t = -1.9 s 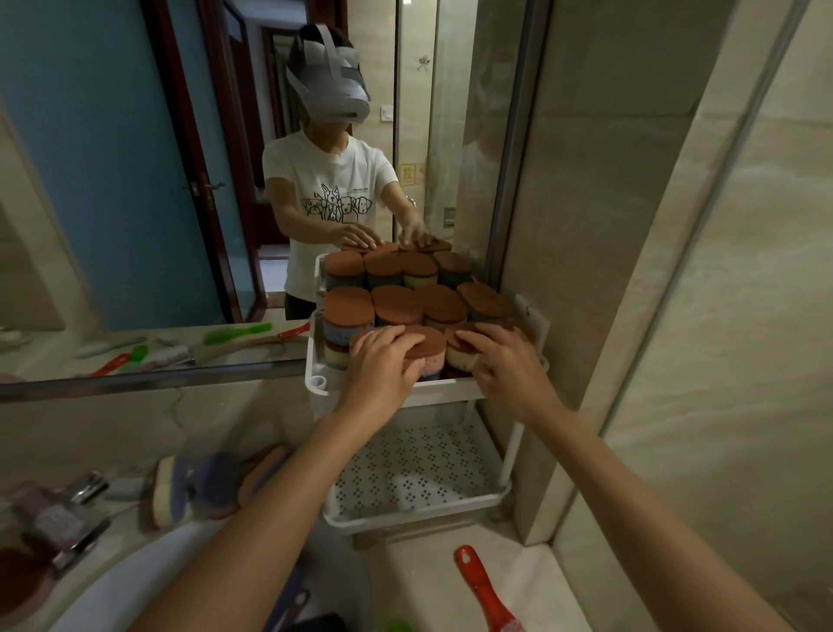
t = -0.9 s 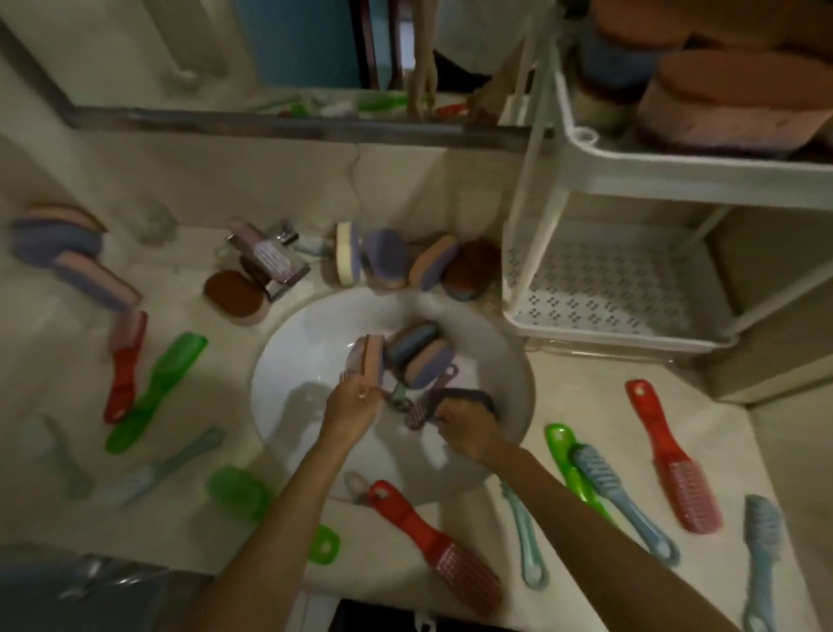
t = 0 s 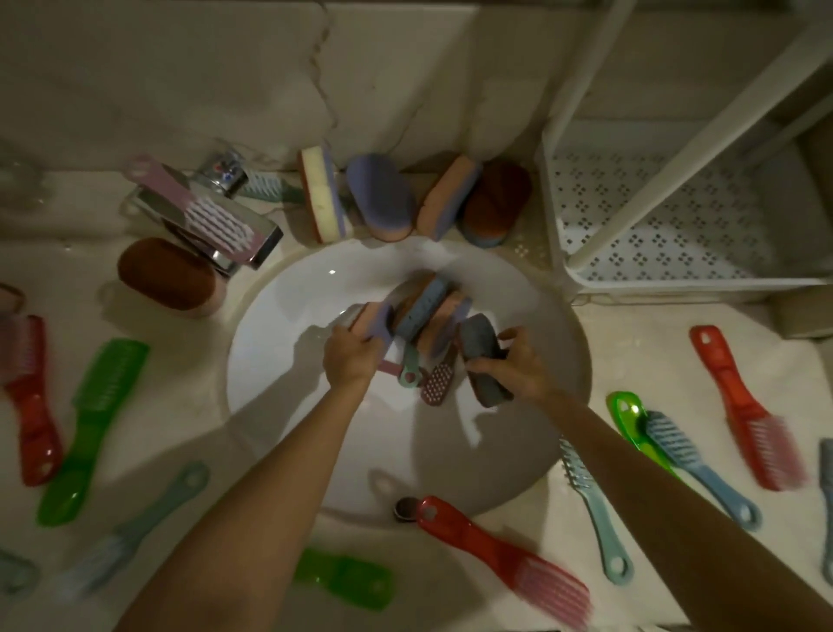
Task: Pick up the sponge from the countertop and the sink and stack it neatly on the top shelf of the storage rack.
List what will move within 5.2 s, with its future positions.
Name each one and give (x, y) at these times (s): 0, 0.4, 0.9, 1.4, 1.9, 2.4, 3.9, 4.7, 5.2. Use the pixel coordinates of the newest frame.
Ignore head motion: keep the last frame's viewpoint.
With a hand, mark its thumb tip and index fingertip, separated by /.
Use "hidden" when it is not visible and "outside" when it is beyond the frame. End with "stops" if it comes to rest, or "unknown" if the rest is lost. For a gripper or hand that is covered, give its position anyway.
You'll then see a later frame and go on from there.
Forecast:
pink sponge with brown pad: (370, 324) (408, 317) (565, 83) hidden outside outside outside outside outside
blue sponge with brown pad: (483, 358) (442, 350) (694, 111) hidden outside outside outside outside outside
left hand: (376, 330)/(349, 326) (420, 364)/(385, 327) (584, 70)/(538, 77) unknown
right hand: (466, 361)/(497, 339) (443, 328)/(431, 323) (668, 124)/(637, 53) unknown

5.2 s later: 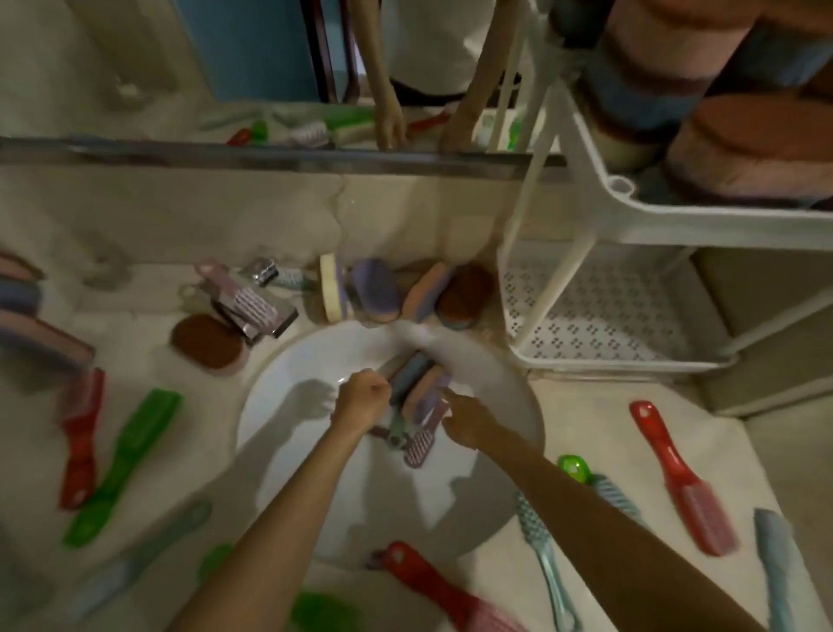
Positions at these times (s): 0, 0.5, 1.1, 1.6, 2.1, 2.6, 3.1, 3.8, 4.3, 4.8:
blue sponge with brown pad: (409, 375) (405, 369) (390, 363) (404, 237) outside outside outside outside outside outside
pink sponge with brown pad: (426, 394) (427, 382) (439, 372) (467, 261) outside outside outside outside outside outside
left hand: (379, 385)/(381, 393) (397, 394)/(381, 375) (391, 382)/(378, 359) (381, 251)/(349, 219) outside outside outside outside outside outside
right hand: (442, 416)/(440, 393) (418, 406)/(419, 392) (437, 379)/(458, 364) (454, 281)/(486, 258) outside outside outside outside outside outside

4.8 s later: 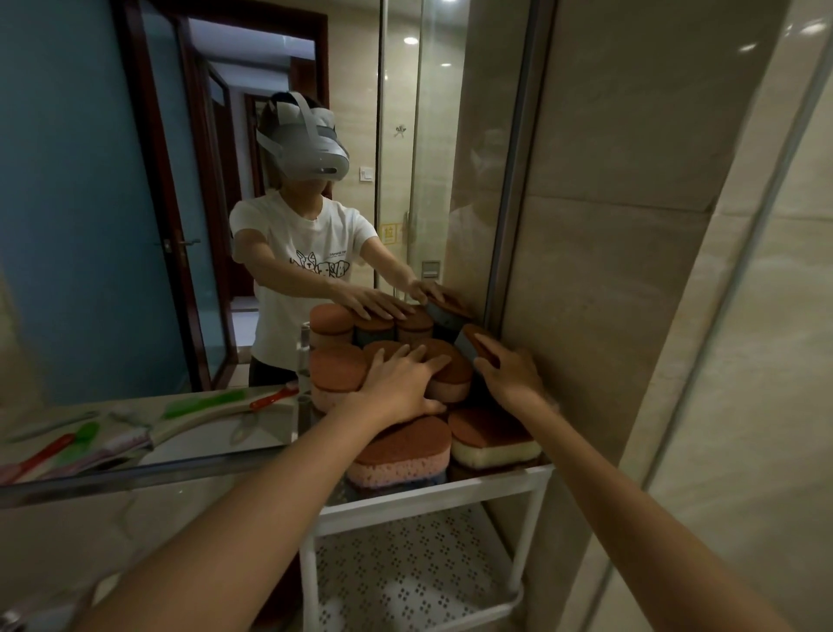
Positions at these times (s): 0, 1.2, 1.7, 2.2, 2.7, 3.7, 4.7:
pink sponge with brown pad: (226, 598) (226, 598) (226, 598) (230, 586) (171, 573) (235, 373) (409, 413)
blue sponge with brown pad: (277, 586) (277, 586) (277, 586) (283, 575) (273, 567) (334, 359) (504, 387)
left hand: (445, 405)/(449, 349) (324, 332)/(333, 319) outside (220, 612)/(198, 603) (165, 599)/(139, 588) (236, 407)/(189, 367) (405, 432)/(401, 384)
right hand: (477, 353)/(482, 332) (353, 366)/(338, 362) outside (257, 611)/(274, 580) (231, 601)/(275, 574) (311, 402)/(332, 360) (524, 415)/(507, 359)

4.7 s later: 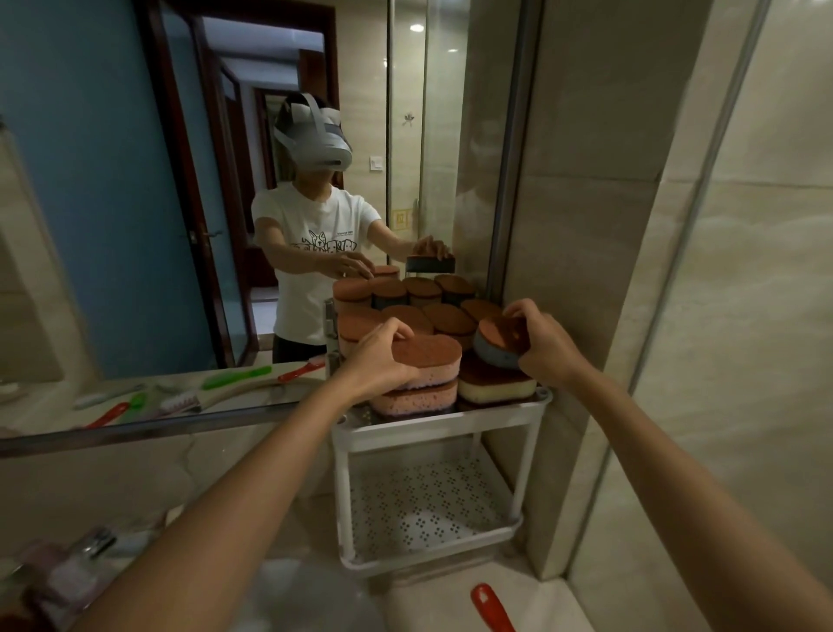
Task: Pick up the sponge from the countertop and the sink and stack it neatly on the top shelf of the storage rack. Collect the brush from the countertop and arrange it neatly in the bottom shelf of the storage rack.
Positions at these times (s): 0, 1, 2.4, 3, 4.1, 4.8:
blue sponge with brown pad: (502, 341) (483, 351) (501, 351) stops
green plastic brush: hidden hidden outside outside outside (392, 562)
red plastic brush: (492, 609) (492, 609) (492, 609) (492, 609) outside (491, 591)
left hand: (419, 370)/(414, 334) (412, 393)/(395, 344) (400, 401)/(397, 385) outside outside (379, 584)/(385, 605)
right hand: (518, 359)/(503, 313) (504, 365)/(478, 328) (451, 448)/(439, 411) outside outside/(508, 626) (504, 612)/(493, 585)

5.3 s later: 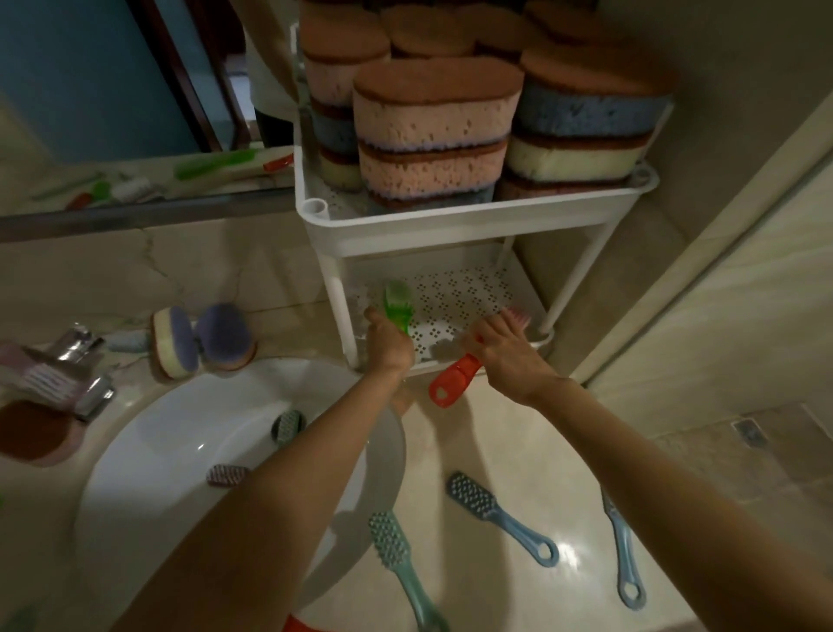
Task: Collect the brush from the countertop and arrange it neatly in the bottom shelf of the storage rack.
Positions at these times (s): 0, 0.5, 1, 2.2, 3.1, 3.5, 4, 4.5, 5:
green plastic brush: (397, 313) (397, 302) (371, 308) stops
red plastic brush: (474, 362) (456, 341) (456, 347) (427, 321) (397, 312) stops
red plastic brush: (299, 624) (299, 624) (299, 624) (299, 624) (299, 624) (299, 624) outside (212, 545) (212, 584)
left hand: (389, 334)/(368, 308) (405, 323)/(394, 301) (383, 316)/(376, 307) (389, 299)/(406, 302) (390, 343)/(397, 320) (268, 483)/(281, 471) (245, 611)/(261, 592) (147, 617)/(155, 596) outside
right hand: (487, 358)/(460, 339) (470, 343)/(440, 331) (467, 348)/(437, 328) (431, 331)/(427, 330) (422, 325)/(416, 300) (320, 596)/(326, 556) (308, 622)/(320, 602) (212, 531)/(226, 512) (212, 584)/(200, 560)

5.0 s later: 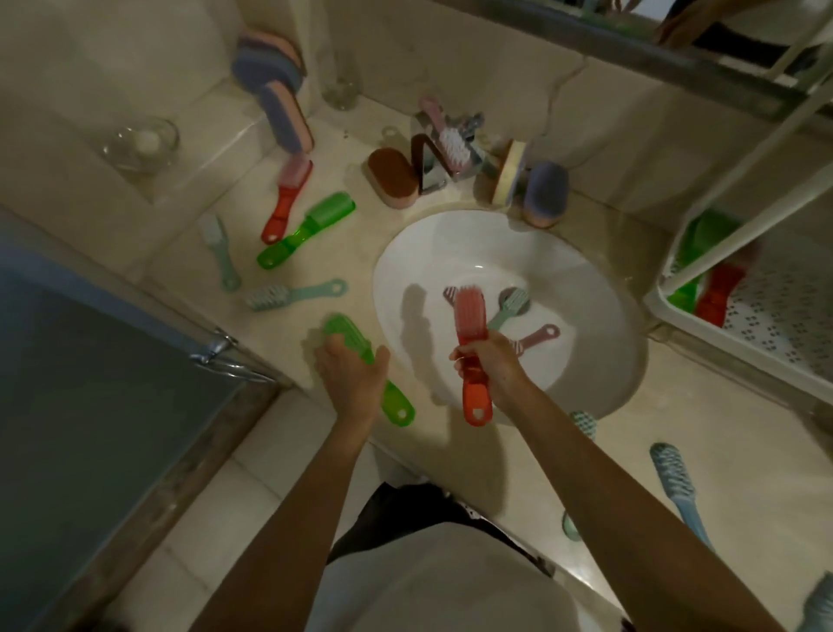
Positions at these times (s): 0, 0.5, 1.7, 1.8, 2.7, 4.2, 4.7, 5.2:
red plastic brush: (474, 356) (496, 362) outside outside (817, 315) (795, 296) (795, 296) hidden
green plastic brush: (368, 369) (363, 329) (777, 295) (766, 295) (760, 299) (759, 290) (759, 290) hidden
left hand: (383, 350)/(345, 341) (376, 342)/(349, 322) (781, 281)/(766, 239) (777, 277)/(763, 240) (754, 296)/(726, 293) (758, 291)/(750, 304) (428, 318)/(432, 330) (266, 209)/(266, 216)
right hand: (465, 356)/(464, 335) (478, 359)/(488, 346) outside outside (819, 304)/outside (813, 321)/(820, 306) (486, 327)/(474, 326) (312, 242)/(321, 252)

